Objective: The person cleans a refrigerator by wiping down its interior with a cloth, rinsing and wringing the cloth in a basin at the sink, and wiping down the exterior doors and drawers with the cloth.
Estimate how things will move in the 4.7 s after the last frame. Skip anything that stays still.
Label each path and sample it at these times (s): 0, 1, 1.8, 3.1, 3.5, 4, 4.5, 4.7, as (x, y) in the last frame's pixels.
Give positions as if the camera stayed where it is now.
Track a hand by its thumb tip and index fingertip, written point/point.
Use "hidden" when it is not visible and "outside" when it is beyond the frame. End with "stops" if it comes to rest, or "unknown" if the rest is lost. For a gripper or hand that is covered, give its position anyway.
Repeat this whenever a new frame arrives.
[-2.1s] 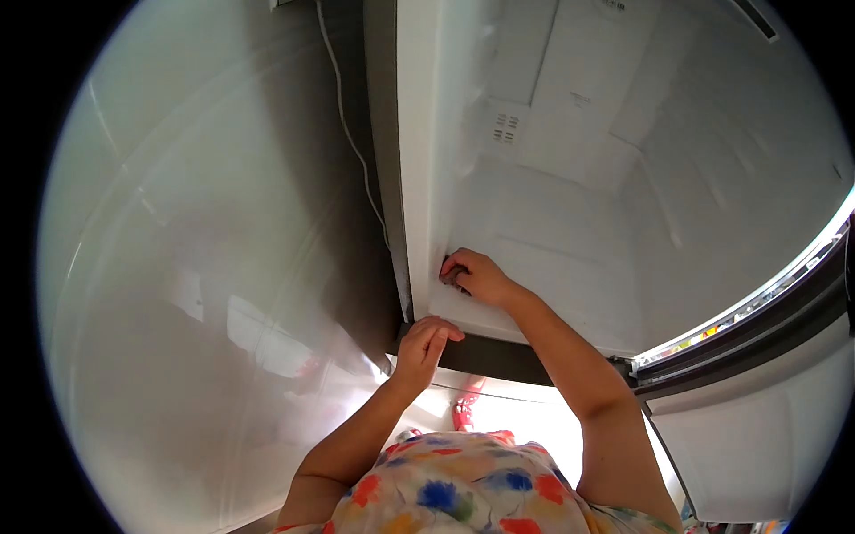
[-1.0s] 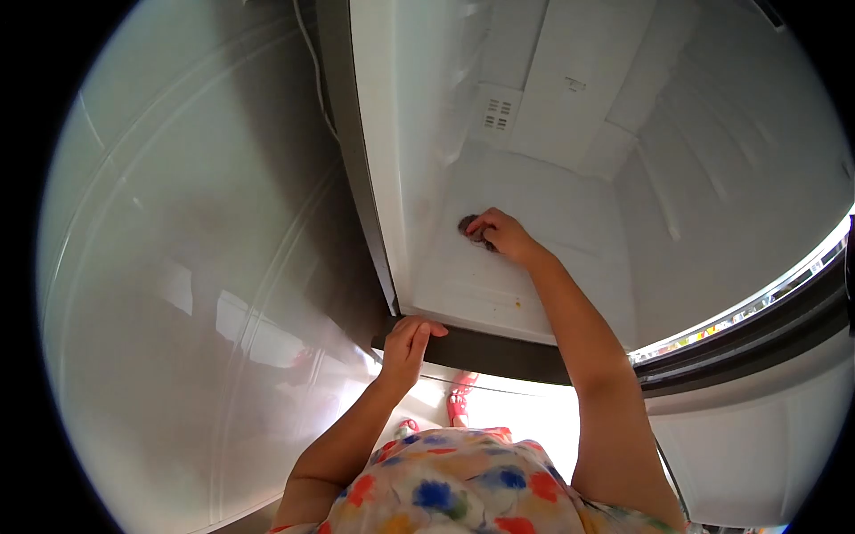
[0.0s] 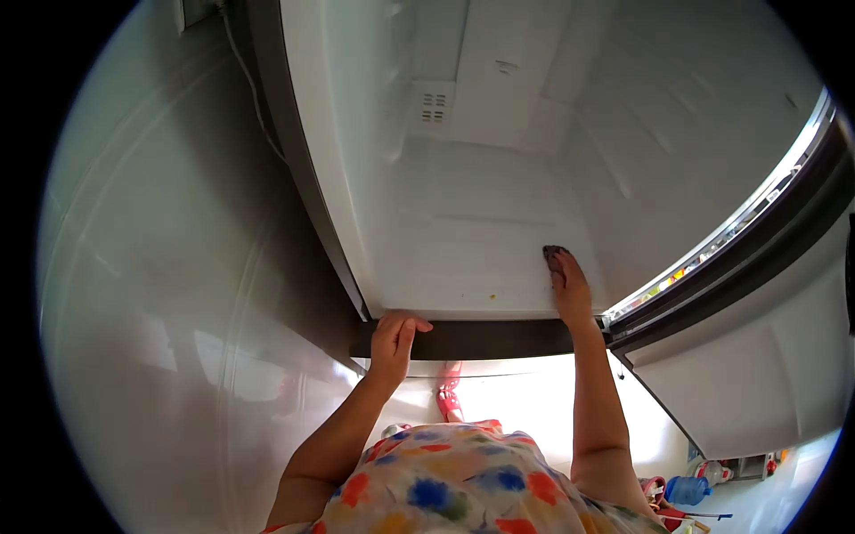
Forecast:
purple-grey cleaning cloth: (553, 260) (539, 264) (481, 274) (548, 421) (649, 499) outside outside outside
left hand: (411, 320)/(423, 328) (411, 326)/(423, 334) (450, 316)/(474, 320) (554, 395)/(574, 394) (651, 483)/(663, 488) outside (686, 524)/(686, 531) (698, 519)/(697, 526)
right hand: (555, 275)/(558, 255) (554, 255)/(540, 242) (486, 279)/(477, 263) (565, 429)/(557, 427) (658, 509)/(655, 507) outside outside outside

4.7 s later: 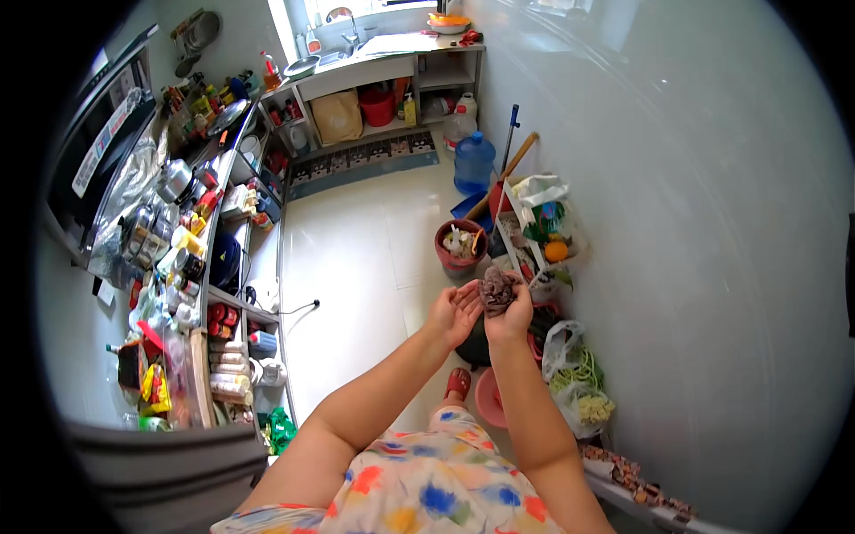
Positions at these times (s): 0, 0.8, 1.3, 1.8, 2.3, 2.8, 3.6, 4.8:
purple-grey cleaning cloth: (498, 290) (469, 206) (469, 183) (414, 96) (361, 47) (318, 44) (298, 67) (300, 66)
left hand: (458, 289)/(476, 281) (461, 197)/(475, 201) (455, 174)/(459, 175) (400, 93)/(404, 92) (353, 49)/(354, 50) (314, 49)/(313, 48) (294, 69)/(291, 70) (295, 67)/(300, 66)
right hand: (516, 280)/(509, 273) (475, 207)/(469, 200) (475, 185)/(471, 179) (424, 94)/(424, 88) (366, 43)/(363, 39) (320, 37)/(317, 37) (304, 61)/(301, 61) (300, 61)/(302, 62)

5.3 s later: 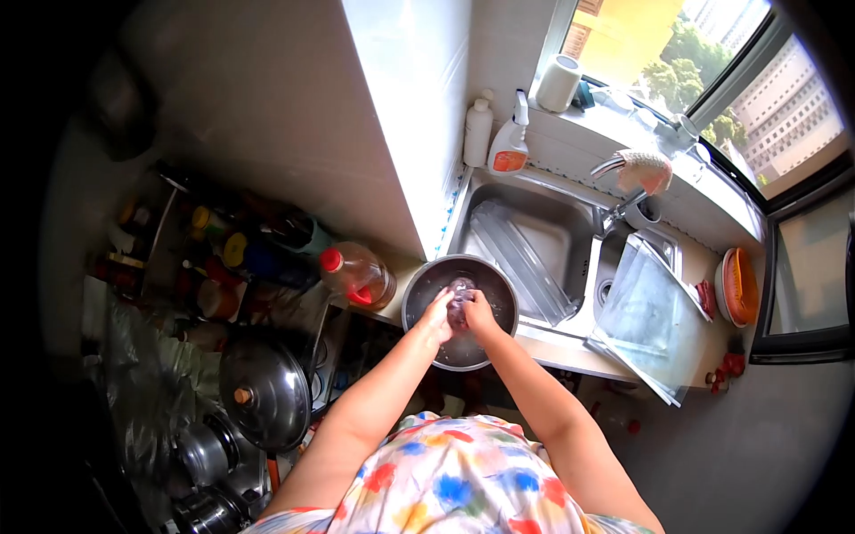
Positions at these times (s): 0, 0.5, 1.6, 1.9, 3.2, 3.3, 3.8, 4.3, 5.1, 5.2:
purple-grey cleaning cloth: (458, 306) (444, 303) (474, 288) (469, 303) (458, 299) (457, 302) (423, 384) outside outside outside
left hand: (449, 291)/(457, 286) (449, 278)/(458, 288) (454, 291)/(464, 276) (472, 274)/(473, 274) (453, 266)/(466, 276) (459, 270)/(473, 273) (409, 423)/(427, 414) outside outside unknown
right hand: (463, 304)/(462, 295) (426, 311)/(441, 320) (492, 287)/(490, 281) (486, 280)/(454, 283) (450, 313)/(459, 304) (450, 313)/(461, 305) (429, 378)/(409, 354) outside outside outside

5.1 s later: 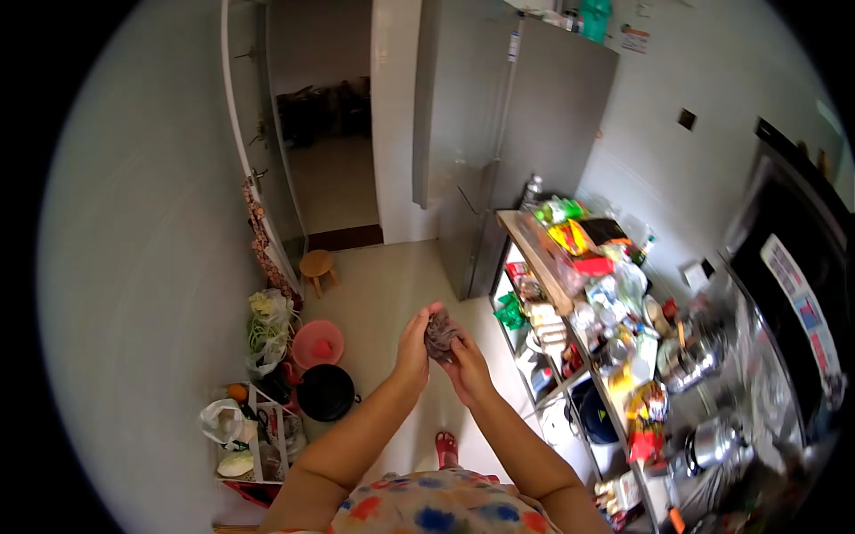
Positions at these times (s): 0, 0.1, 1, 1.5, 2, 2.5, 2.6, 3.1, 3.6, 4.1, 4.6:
purple-grey cleaning cloth: (440, 336) (430, 303) (353, 155) (379, 123) (414, 111) (492, 137) (495, 140) (461, 126) (502, 132) (525, 147) (520, 140)
left hand: (423, 310)/(438, 306) (402, 270)/(416, 265) (345, 147)/(354, 149) (373, 126)/(377, 128) (410, 108)/(416, 109) (441, 119)/(445, 121) (446, 121)/(450, 123) (462, 122)/(465, 121) (467, 125)/(469, 122) (466, 124)/(468, 120) (462, 122)/(463, 117)
right hand: (455, 341)/(448, 325) (445, 307)/(437, 293) (362, 144)/(361, 143) (391, 109)/(393, 108) (416, 108)/(420, 109) (491, 137)/(498, 134) (493, 141)/(500, 139) (459, 128)/(460, 125) (496, 136)/(500, 133) (522, 148)/(528, 147) (519, 141)/(519, 141)

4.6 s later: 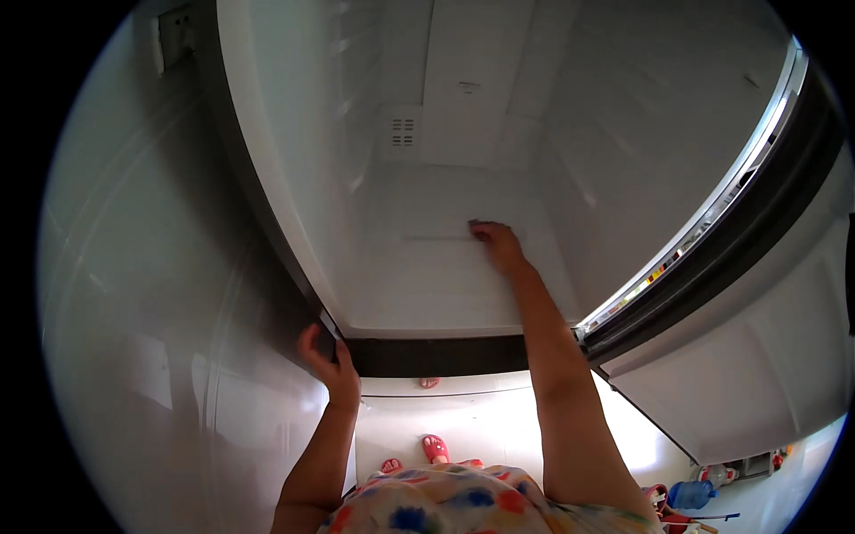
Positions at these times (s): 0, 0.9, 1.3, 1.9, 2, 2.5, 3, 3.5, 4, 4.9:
purple-grey cleaning cloth: (478, 230) (516, 201) (503, 174) (456, 242) (463, 259) (521, 204) (499, 190) (460, 236) (387, 357) (561, 341)
left hand: (339, 343)/(317, 327) (406, 310)/(408, 294) (411, 308)/(416, 292) (407, 315)/(412, 299) (408, 314)/(412, 297) (408, 311)/(413, 296) (408, 312)/(414, 295) (409, 314)/(417, 303) (349, 364)/(356, 357) (323, 371)/(323, 358)
right hand: (483, 234)/(475, 231) (512, 206)/(521, 193) (498, 183)/(497, 173) (472, 253)/(454, 247) (475, 254)/(462, 253) (509, 213)/(525, 195) (493, 196)/(488, 189) (473, 248)/(456, 242) (403, 367)/(382, 364) (561, 354)/(564, 336)

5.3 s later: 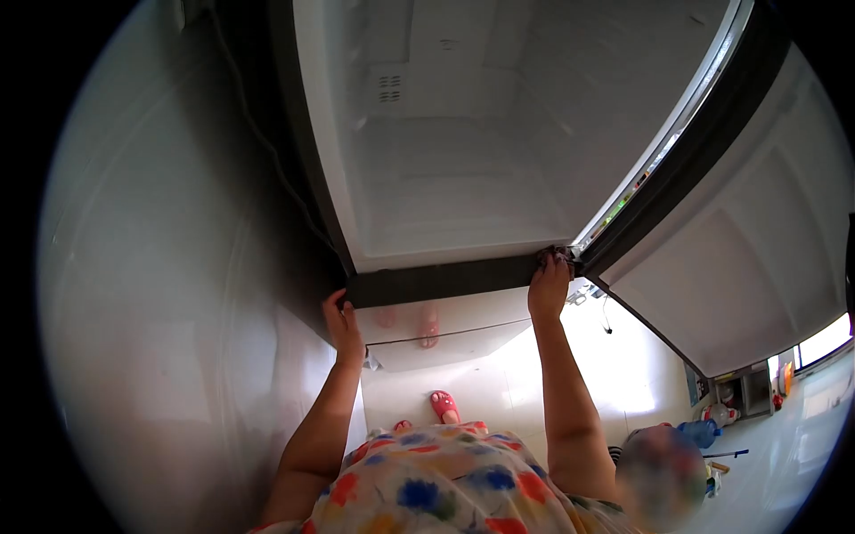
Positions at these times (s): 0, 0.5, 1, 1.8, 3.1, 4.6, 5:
purple-grey cleaning cloth: (553, 258) (398, 273) (368, 336) (411, 261) (483, 251) (634, 292) (673, 350)
left hand: (346, 304)/(343, 291) (335, 306)/(333, 295) (314, 297)/(311, 285) (344, 299)/(332, 288) (405, 299)/(400, 284) (607, 327)/(608, 314) (635, 341)/(638, 329)
right hand: (544, 269)/(552, 254) (387, 299)/(380, 279) (381, 332)/(372, 328) (404, 276)/(403, 273) (492, 256)/(490, 257) (629, 304)/(633, 295) (671, 354)/(675, 349)

